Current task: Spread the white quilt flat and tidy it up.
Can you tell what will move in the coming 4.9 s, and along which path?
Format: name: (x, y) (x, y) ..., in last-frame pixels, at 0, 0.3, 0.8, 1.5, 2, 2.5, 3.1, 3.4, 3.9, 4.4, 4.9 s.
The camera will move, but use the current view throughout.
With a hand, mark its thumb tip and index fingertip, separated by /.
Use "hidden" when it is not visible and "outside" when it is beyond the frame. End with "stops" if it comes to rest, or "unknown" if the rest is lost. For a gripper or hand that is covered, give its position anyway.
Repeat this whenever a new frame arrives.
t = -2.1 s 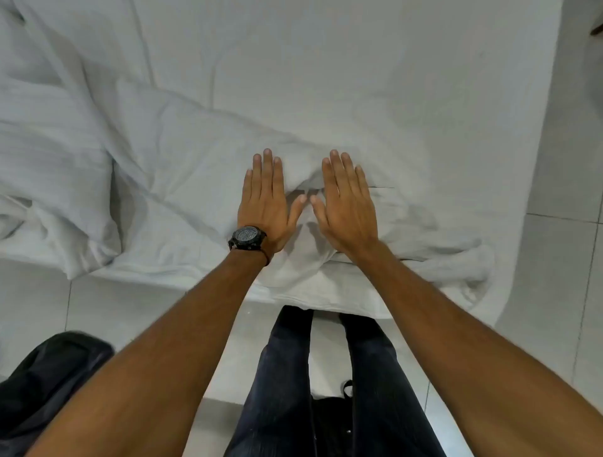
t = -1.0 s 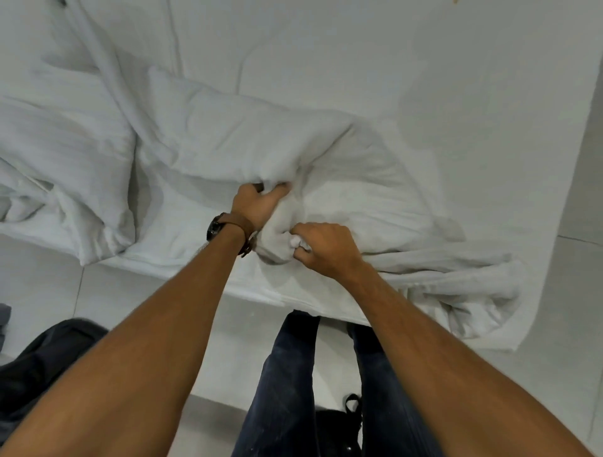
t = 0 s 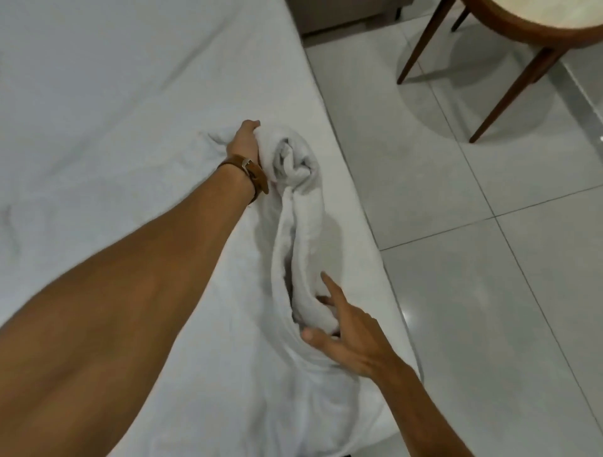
white quilt: (240, 273) (269, 286) (277, 314) (224, 322) (96, 363) (24, 380) outside outside outside outside outside
left hand: (258, 127)/(258, 140) (296, 134)/(298, 146) (362, 203)/(329, 205) (279, 263)/(273, 230) (102, 301)/(91, 269) (10, 358)/outside outside outside outside outside outside
right hand: (299, 339)/(323, 273) (341, 349)/(358, 315) (381, 332)/(399, 337) (288, 306)/(317, 281) (120, 320)/(146, 287) (38, 361)/(59, 325) outside/(27, 356) outside outside outside outside

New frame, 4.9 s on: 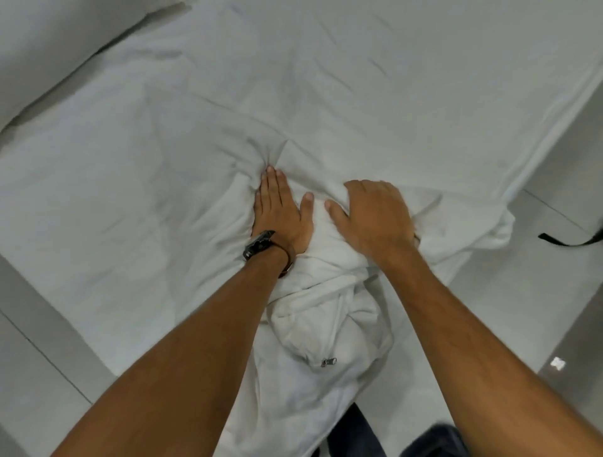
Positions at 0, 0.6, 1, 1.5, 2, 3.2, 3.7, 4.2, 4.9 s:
white quilt: (325, 193) (340, 219) (265, 255) (177, 305) (73, 341) (99, 327) (105, 364) (81, 405) (119, 388)
left hand: (305, 194)/(272, 172) (302, 192)/(272, 171) (243, 214)/(265, 212) (176, 351)/(190, 317) (43, 319)/(35, 314) (33, 339)/(41, 290) (36, 381)/(68, 345) (31, 455)/(58, 424) (78, 433)/(102, 400)
right hand: (331, 202)/(353, 197) (346, 230)/(384, 213) (265, 309)/(304, 311) (97, 369)/(160, 359) (36, 395)/(75, 388) (85, 403)/(117, 422) (84, 415)/(124, 422) outside outside

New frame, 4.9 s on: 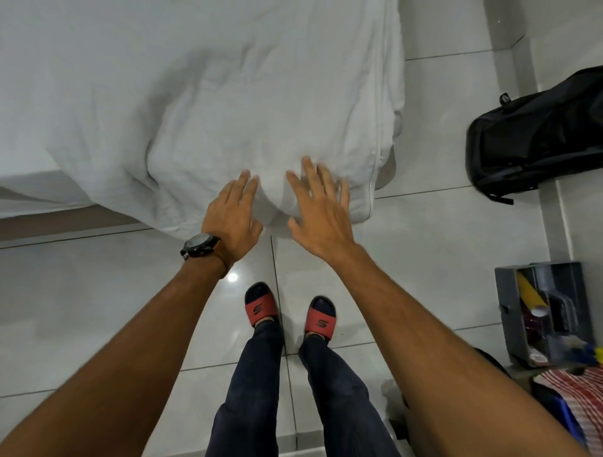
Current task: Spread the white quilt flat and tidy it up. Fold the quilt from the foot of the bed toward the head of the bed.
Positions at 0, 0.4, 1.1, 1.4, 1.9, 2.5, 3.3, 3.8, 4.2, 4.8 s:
white quilt: (250, 108) (242, 93) (246, 114) (256, 136) (244, 126) (238, 156) (237, 149) (186, 119) (142, 93) outside
left hand: (252, 221)/(247, 181) (238, 208)/(237, 179) (283, 188)/(274, 167) (290, 198)/(285, 178) (261, 211)/(252, 183) (193, 216)/(214, 218) (167, 255)/(184, 245) (86, 290)/(125, 267) outside/(49, 263) outside
right hand: (297, 212)/(301, 168) (338, 156)/(370, 151) (346, 173)/(341, 177) (350, 217)/(356, 209) (317, 194)/(330, 175) (290, 198)/(286, 204) (296, 232)/(295, 226) (353, 248)/(331, 228) (376, 244)/(368, 218) outside/(366, 23)

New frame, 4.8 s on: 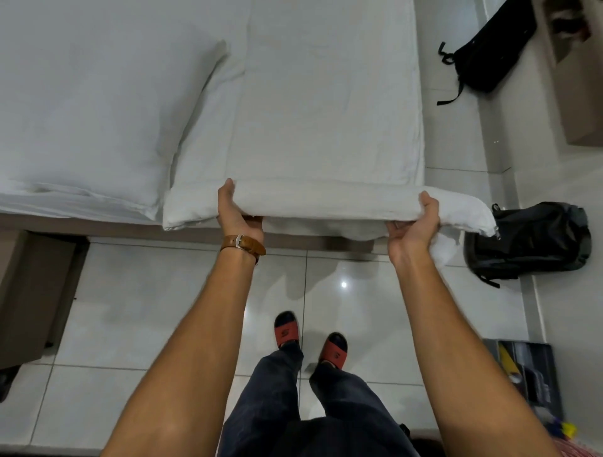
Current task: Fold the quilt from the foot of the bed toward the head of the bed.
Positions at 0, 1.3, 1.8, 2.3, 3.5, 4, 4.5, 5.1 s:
white quilt: (325, 132) (329, 93) (328, 112) (327, 112) (324, 110) (326, 111) (324, 106) (335, 108)
left hand: (237, 176)/(241, 178) (272, 54)/(274, 57) (304, 85)/(294, 70) (315, 133)/(303, 121) (313, 150)/(306, 134) (283, 110)/(266, 97) (275, 77)/(255, 65) (321, 85)/(307, 66)
right hand: (417, 190)/(415, 194) (375, 58)/(383, 63) (358, 84)/(368, 70) (348, 129)/(358, 118) (337, 140)/(344, 126) (357, 115)/(371, 103) (343, 91)/(356, 76) (377, 85)/(395, 68)

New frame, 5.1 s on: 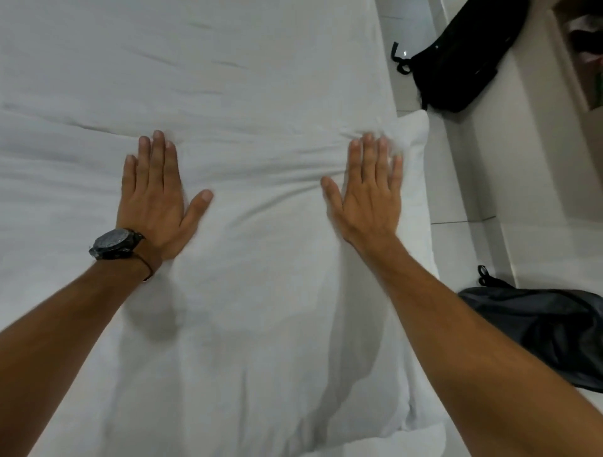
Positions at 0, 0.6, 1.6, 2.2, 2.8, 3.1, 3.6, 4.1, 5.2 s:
white quilt: (245, 236) (216, 269) (207, 288) (172, 246) outside outside outside (220, 126) (235, 144)
left hand: (203, 188)/(161, 143) (176, 352)/(153, 303) (68, 450)/(114, 421) outside outside outside unknown
right hand: (331, 177)/(364, 140) (300, 312)/(331, 275) (313, 390)/(305, 379) (377, 448)/(391, 408) outside outside outside (371, 74)/(385, 63) (302, 183)/(326, 156)

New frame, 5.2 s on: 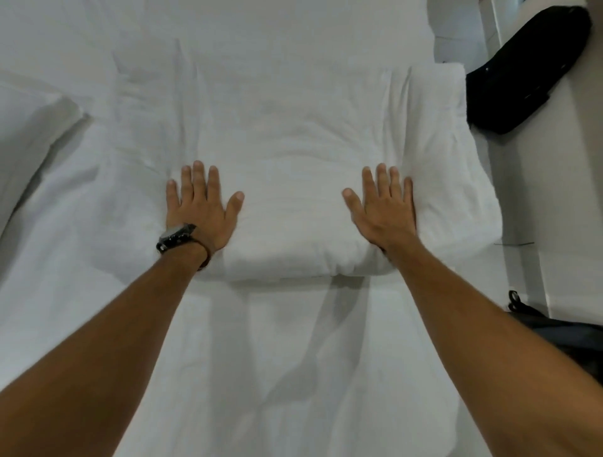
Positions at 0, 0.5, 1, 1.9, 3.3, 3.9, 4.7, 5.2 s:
white quilt: (297, 155) (299, 167) (302, 165) (286, 342) (311, 256) (296, 179) (287, 193) (286, 194)
left hand: (236, 192)/(209, 168) (238, 293)/(209, 274) (180, 221)/(195, 237) outside (42, 220)/(61, 220) (232, 144)/(206, 130) (201, 279)/(164, 259) (191, 280)/(201, 291)
right hand: (349, 193)/(370, 171) (357, 278)/(387, 255) (379, 220)/(375, 234) outside/(412, 454) (527, 232)/(510, 229) (348, 149)/(362, 137) (361, 270)/(387, 247) (378, 302)/(374, 304)

